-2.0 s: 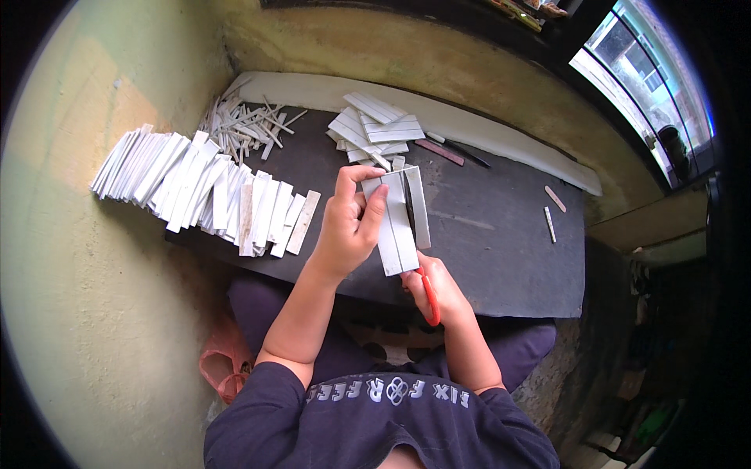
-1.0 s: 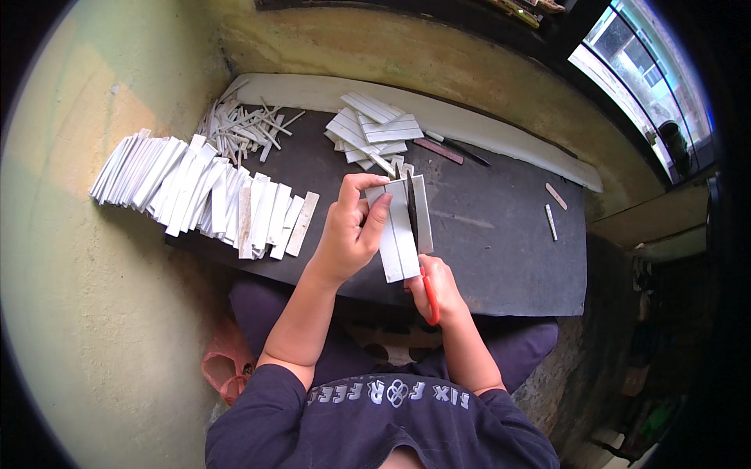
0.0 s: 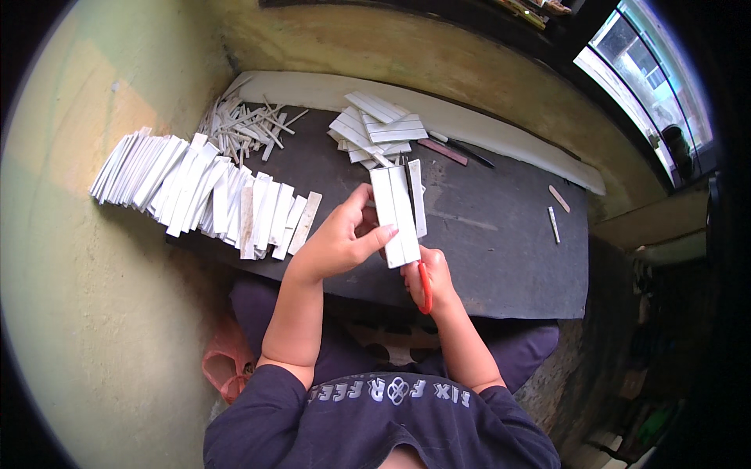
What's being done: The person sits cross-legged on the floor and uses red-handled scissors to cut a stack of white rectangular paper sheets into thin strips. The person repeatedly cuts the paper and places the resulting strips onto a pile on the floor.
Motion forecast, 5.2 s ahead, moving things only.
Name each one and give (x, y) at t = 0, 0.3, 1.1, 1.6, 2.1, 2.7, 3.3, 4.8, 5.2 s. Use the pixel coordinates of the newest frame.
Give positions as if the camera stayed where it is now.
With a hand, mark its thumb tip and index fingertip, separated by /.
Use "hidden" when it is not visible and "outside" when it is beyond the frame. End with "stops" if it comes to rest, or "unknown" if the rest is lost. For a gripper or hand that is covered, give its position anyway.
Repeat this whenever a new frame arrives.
red-handled scissors: (419, 251) (414, 239) (422, 240) (418, 249) (403, 250) (402, 249) (401, 247) (397, 251) (405, 251)
white lined sheet, narrow: (395, 216) (390, 207) (395, 229) (350, 161) (378, 160) (378, 162) (377, 161) (368, 181) (384, 195)
white strip with brownish back: (418, 199) (415, 198) (427, 212) (404, 224) stops
left hand: (393, 223)/(391, 193) (390, 224)/(390, 202) (392, 245)/(395, 225) (352, 190)/(353, 164) (375, 195)/(374, 158) (374, 194)/(376, 158) (374, 196)/(366, 152) (361, 187)/(350, 176) (378, 201)/(370, 187)
right hand: (402, 260)/(404, 268) (403, 255)/(404, 266) (411, 254)/(408, 269) (402, 268)/(406, 273) (387, 277)/(395, 268) (387, 280)/(393, 265) (389, 270)/(398, 272) (383, 282)/(397, 277) (395, 279)/(396, 273)

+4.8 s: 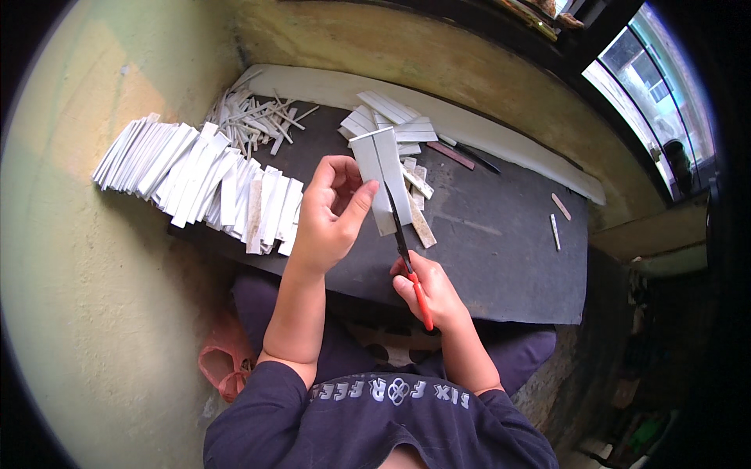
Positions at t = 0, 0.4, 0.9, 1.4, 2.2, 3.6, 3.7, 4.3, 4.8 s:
red-handled scissors: (404, 251) (412, 252) (411, 250) (406, 243) (414, 259) (409, 244) (407, 244) (413, 244) (414, 238)
white lined sheet, narrow: (383, 179) (397, 195) (396, 193) (387, 189) (396, 214) (392, 208) (391, 209) (392, 223) (396, 239)
left hand: (375, 185)/(364, 173) (392, 200)/(383, 185) (390, 196)/(383, 183) (385, 189)/(378, 176) (390, 188)/(388, 181) (388, 182)/(388, 179) (386, 181)/(387, 177) (390, 197)/(390, 192) (398, 215)/(396, 210)
right hand: (390, 281)/(403, 277) (403, 278)/(402, 273) (396, 276)/(406, 278) (389, 267)/(408, 275) (395, 274)/(408, 274) (389, 259)/(404, 271) (389, 258)/(403, 271) (405, 268)/(407, 274) (419, 260)/(404, 271)

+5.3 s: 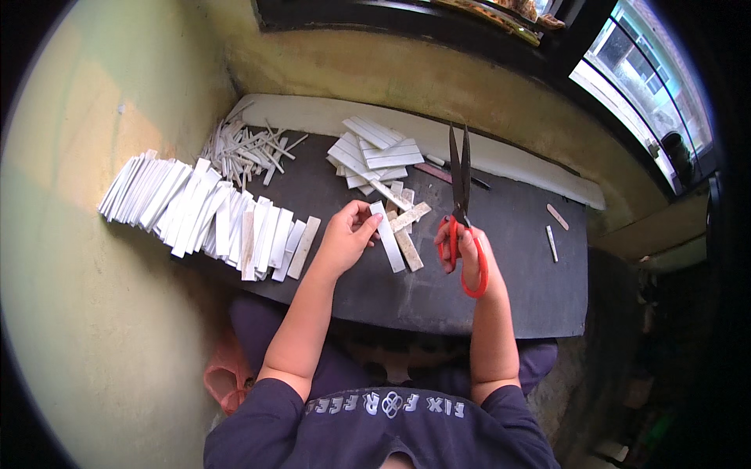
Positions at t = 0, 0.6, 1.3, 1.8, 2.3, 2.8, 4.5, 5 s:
red-handled scissors: (461, 216) (499, 198) (488, 195) (479, 197) (477, 198) (462, 205) (463, 203) (474, 200)
white lined sheet, narrow: (387, 237) (424, 213) (438, 237) stops
white strip with brownish back: (407, 247) (407, 247) (407, 247) (394, 244) hidden hidden (389, 260) (389, 260)
white strip with brownish back: (410, 217) (410, 217) (410, 217) (410, 217) (421, 201) (430, 219) (427, 225) (427, 225)
stained white strip: (392, 196) (392, 196) (392, 196) (392, 196) (392, 196) (404, 202) hidden (465, 218)
short white strip: hidden hidden (387, 196) (387, 196) (387, 196) (387, 196) (390, 198) (416, 207)
left hand: (380, 217)/(378, 215) (397, 209)/(385, 195) (408, 228)/(399, 232) (389, 231)/(369, 218) (417, 215)/(411, 200) (414, 229)/(407, 222) (389, 205)/(376, 197) (406, 206)/(401, 200)
right hand: (458, 229)/(440, 243) (505, 205)/(472, 220) (485, 197)/(462, 218) (474, 198)/(459, 219) (473, 198)/(456, 221) (456, 210)/(445, 231) (456, 206)/(447, 230) (469, 197)/(457, 222)

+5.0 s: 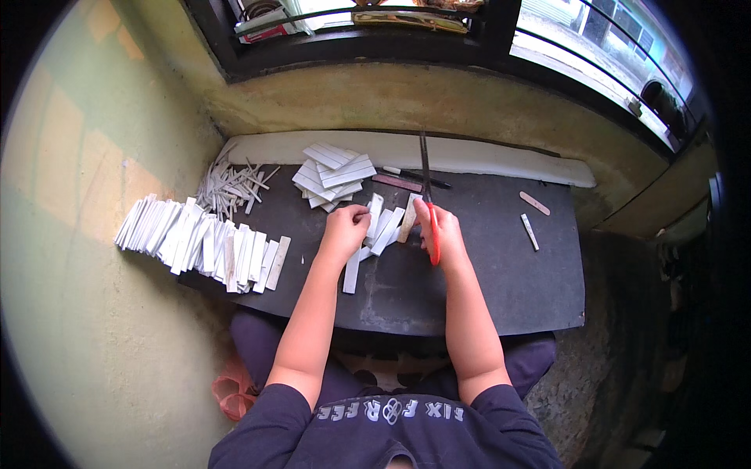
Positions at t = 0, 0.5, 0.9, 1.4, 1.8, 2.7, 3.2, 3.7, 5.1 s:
red-handled scissors: (428, 200) (440, 196) (438, 197) (430, 200) (422, 203) (423, 300) (435, 305) (431, 300) (423, 296)
white lined sheet, wide: (330, 156) (330, 156) (330, 156) (331, 157) (339, 143) (367, 237) (387, 245) (382, 242) (373, 241)
stained white strip: (407, 218) (410, 205) (409, 237) (409, 237) (409, 237) hidden hidden hidden hidden
left hand: (369, 217)/(365, 212) (407, 227)/(402, 215) (391, 225)/(386, 210) (331, 160)/(303, 159) (336, 154)/(324, 142) (389, 268)/(342, 224) (405, 276)/(361, 233) (400, 271)/(359, 230) (391, 265)/(353, 225)
right hand: (418, 198)/(418, 225) (429, 193)/(427, 221) (427, 194)/(426, 223) (418, 201)/(420, 228) (411, 208)/(416, 232) (409, 345)/(409, 311) (419, 346)/(418, 308) (418, 339)/(425, 322) (412, 321)/(427, 333)

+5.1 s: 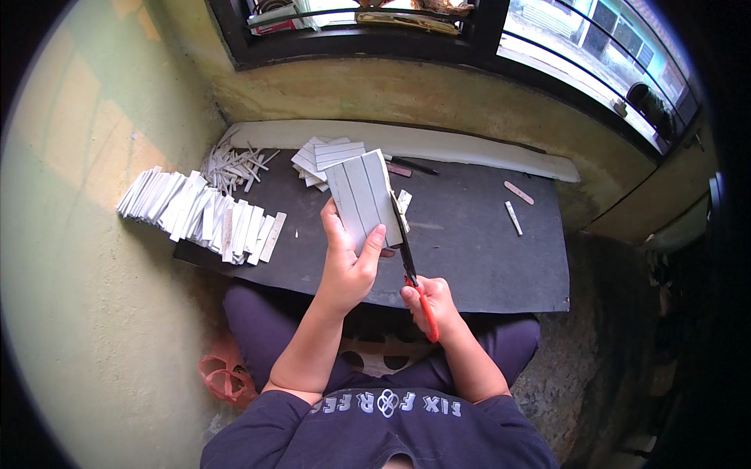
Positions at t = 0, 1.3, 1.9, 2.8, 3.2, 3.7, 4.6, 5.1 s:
red-handled scissors: (410, 265) (431, 269) (426, 269) (424, 270) (424, 270) (427, 274) (441, 275) (474, 257)
white lined sheet, wide: (365, 202) (395, 219) (392, 219) (393, 218) (393, 219) (396, 223) (415, 229) (465, 209)
left hand: (380, 227)/(348, 191) (404, 212)/(385, 196) (400, 210)/(381, 197) (402, 209)/(383, 195) (402, 210)/(384, 194) (405, 214)/(390, 195) (425, 221)/(412, 202) (474, 201)/(466, 184)
right hand: (400, 287)/(414, 304) (410, 295)/(423, 281) (407, 291)/(421, 292) (406, 290)/(420, 294) (404, 288)/(422, 295) (406, 293)/(419, 292) (419, 284)/(428, 284) (456, 261)/(459, 269)

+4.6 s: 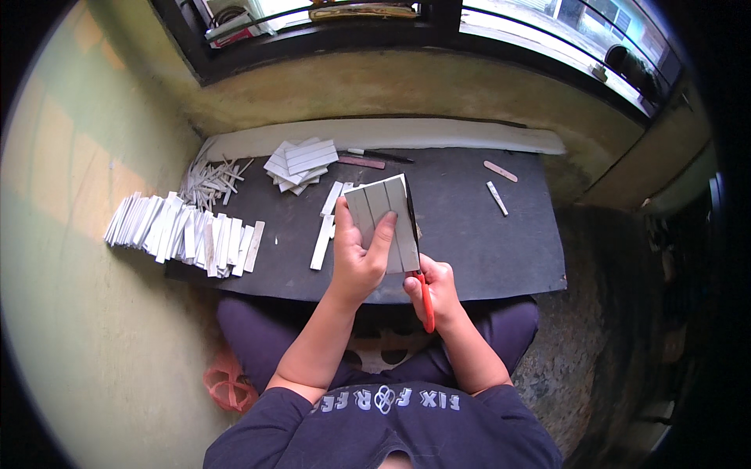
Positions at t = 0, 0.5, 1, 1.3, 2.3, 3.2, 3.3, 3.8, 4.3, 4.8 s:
red-handled scissors: (420, 267) (455, 245) (487, 231) (497, 228) (491, 227) (500, 217) (501, 217) (487, 218) (390, 252) (339, 244)
white lined sheet, wide: (383, 225) (435, 197) (477, 186) (485, 200) (479, 203) (426, 176) (429, 176) (442, 170) (333, 174) (299, 191)
left hand: (392, 215)/(377, 198) (444, 188)/(434, 171) (486, 181)/(479, 164) (495, 194)/(487, 182) (486, 202)/(479, 185) (425, 191)/(423, 169) (427, 192)/(427, 170) (440, 184)/(438, 171) (344, 205)/(331, 182) (304, 218)/(296, 194)
right hand: (396, 280)/(409, 278) (435, 251)/(441, 259) (475, 232)/(474, 249) (487, 229)/(479, 243) (484, 226)/(473, 247) (516, 220)/(464, 209) (523, 223)/(465, 207) (481, 231)/(455, 222) (383, 292)/(392, 267) (325, 281)/(340, 259)

